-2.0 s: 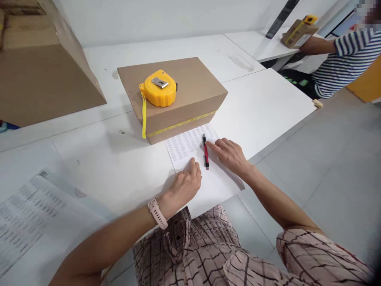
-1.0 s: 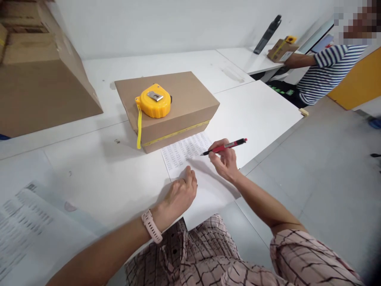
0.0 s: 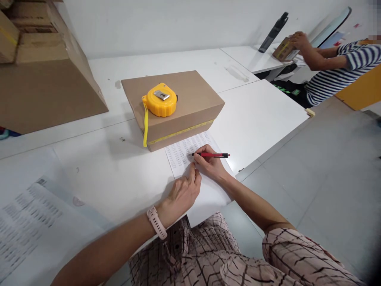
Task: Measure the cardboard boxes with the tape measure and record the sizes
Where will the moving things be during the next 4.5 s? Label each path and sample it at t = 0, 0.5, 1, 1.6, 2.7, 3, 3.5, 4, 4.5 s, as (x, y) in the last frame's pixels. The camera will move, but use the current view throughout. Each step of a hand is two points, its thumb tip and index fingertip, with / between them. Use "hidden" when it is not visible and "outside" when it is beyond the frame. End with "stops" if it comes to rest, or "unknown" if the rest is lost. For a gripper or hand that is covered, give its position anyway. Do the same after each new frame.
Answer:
red and black pen: (211, 155) (212, 156) (211, 156) (212, 155) (213, 154) (213, 154) (223, 156) stops
yellow tape measure: (161, 100) (161, 100) (161, 100) (161, 100) (161, 100) (161, 100) (161, 100) (161, 100) (190, 107)
left hand: (194, 184)/(196, 170) (195, 183)/(196, 170) (196, 183)/(196, 170) (195, 182)/(196, 170) (195, 182)/(195, 170) (195, 182)/(195, 170) (195, 182)/(196, 170) (186, 144)/(188, 130) (201, 104)/(184, 89)
right hand: (195, 155)/(198, 156) (194, 157)/(202, 161) (195, 156)/(202, 161) (196, 156)/(202, 160) (198, 155)/(204, 160) (198, 155)/(204, 160) (210, 149)/(211, 152) (230, 150)/(219, 142) (244, 133)/(233, 131)

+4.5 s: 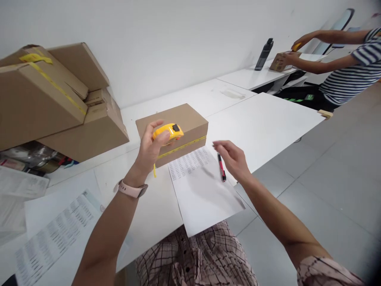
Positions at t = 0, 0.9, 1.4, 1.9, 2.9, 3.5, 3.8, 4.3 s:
yellow tape measure: (168, 133) (110, 142) (125, 137) (124, 138) (124, 139) (124, 140) (132, 141) (158, 141)
left hand: (170, 131)/(165, 122) (106, 130)/(113, 133) (122, 128)/(128, 130) (121, 129)/(128, 130) (122, 130)/(128, 132) (121, 130)/(128, 132) (139, 138)/(138, 133) (164, 148)/(163, 140)
right hand: (219, 145)/(212, 144) (195, 111)/(199, 117) (193, 113)/(200, 120) (194, 112)/(198, 114) (196, 113)/(197, 113) (197, 112)/(197, 115) (194, 113)/(194, 115) (191, 114)/(190, 116)

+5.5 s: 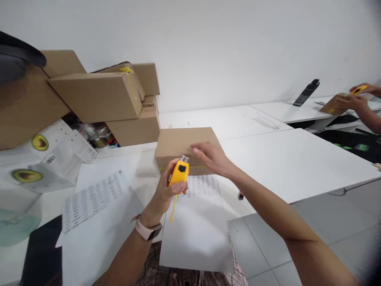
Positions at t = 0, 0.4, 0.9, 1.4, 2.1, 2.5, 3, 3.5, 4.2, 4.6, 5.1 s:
yellow tape measure: (179, 172) (181, 188) (192, 203) (195, 174) (194, 181) (155, 169) (144, 166) (142, 153) (189, 141) (195, 132) (194, 130)
cardboard box with yellow tape: (187, 149) (187, 149) (187, 149) (187, 149) (187, 149) (187, 149) (187, 149) (187, 150) (195, 148) stops
left hand: (186, 183)/(184, 164) (187, 197)/(184, 177) (200, 205)/(194, 190) (200, 167)/(201, 173) (202, 179)/(194, 172) (162, 171)/(155, 160) (151, 168)/(144, 158) (146, 153)/(145, 143) (196, 140)/(195, 136) (203, 123)/(201, 127) (204, 121)/(202, 125)
right hand: (194, 150)/(192, 154) (177, 172)/(189, 178) (198, 115)/(202, 125) (193, 116)/(196, 124) (197, 113)/(198, 118) (216, 137)/(215, 143) (217, 154)/(214, 147) (214, 133)/(215, 134) (201, 123)/(192, 120) (202, 124)/(192, 125) (197, 121)/(192, 125)

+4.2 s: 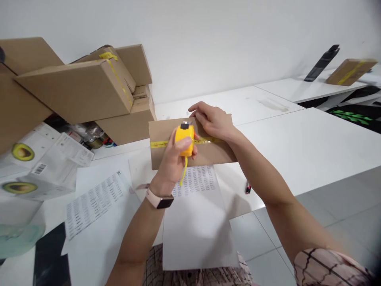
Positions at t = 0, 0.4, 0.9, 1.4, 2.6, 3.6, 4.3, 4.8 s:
yellow tape measure: (185, 139) (191, 126) (191, 124) (195, 142) (204, 185) (189, 222) (199, 226) (182, 141)
left hand: (192, 137)/(192, 131) (200, 114)/(199, 119) (202, 111)/(199, 117) (203, 132)/(201, 136) (216, 190)/(203, 176) (201, 236)/(186, 203) (206, 237)/(190, 199) (190, 151)/(186, 130)
right hand: (199, 114)/(188, 111) (200, 115)/(188, 116) (193, 112)/(189, 117) (191, 110)/(190, 116) (196, 115)/(185, 118) (190, 157)/(191, 146) (214, 212)/(200, 200) (212, 203)/(207, 191)

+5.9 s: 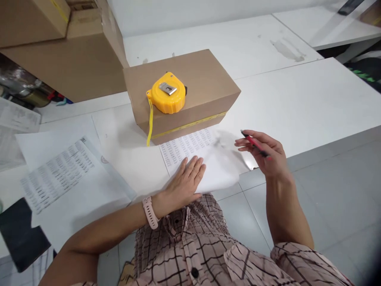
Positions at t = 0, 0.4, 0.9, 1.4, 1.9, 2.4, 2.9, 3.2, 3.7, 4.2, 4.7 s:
red and black pen: (254, 143) (202, 149) (200, 145) (206, 147) (207, 149) (208, 149) (210, 149) (211, 150) (212, 150) (214, 151) (236, 148)
left hand: (202, 193)/(205, 166) (195, 186)/(204, 167) (203, 192)/(204, 167) (201, 184)/(203, 167) (201, 184)/(203, 166) (201, 184)/(203, 167) (201, 184)/(203, 166) (201, 184)/(203, 166) (201, 185)/(203, 167) (201, 185)/(203, 167) (202, 188)/(204, 167)
right hand: (245, 140)/(239, 134) (195, 147)/(195, 150) (191, 151)/(197, 151) (194, 153)/(202, 156) (194, 153)/(201, 156) (194, 153)/(201, 156) (195, 152)/(202, 154) (196, 153)/(202, 155) (195, 153)/(203, 155) (196, 153)/(203, 155) (227, 140)/(226, 138)

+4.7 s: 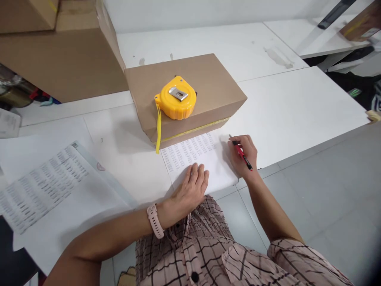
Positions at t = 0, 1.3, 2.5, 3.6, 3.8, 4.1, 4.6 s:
red and black pen: (240, 152) (277, 175) stops
yellow tape measure: (177, 98) (188, 122) (109, 103) (235, 155) (216, 165) (148, 163) (114, 116)
cardboard box with yellow tape: (186, 99) (186, 99) (186, 99) (186, 99) (186, 99) (186, 99) (197, 96)
left hand: (206, 192)/(207, 171) (211, 118)/(196, 97) (84, 77)/(111, 89) (268, 162)/(243, 148) (241, 183)/(222, 154) (161, 177)/(140, 151) (112, 122)/(111, 96)
right hand: (230, 144)/(229, 141) (249, 109)/(219, 112) (221, 70)/(229, 83) (207, 35)/(195, 53) unknown

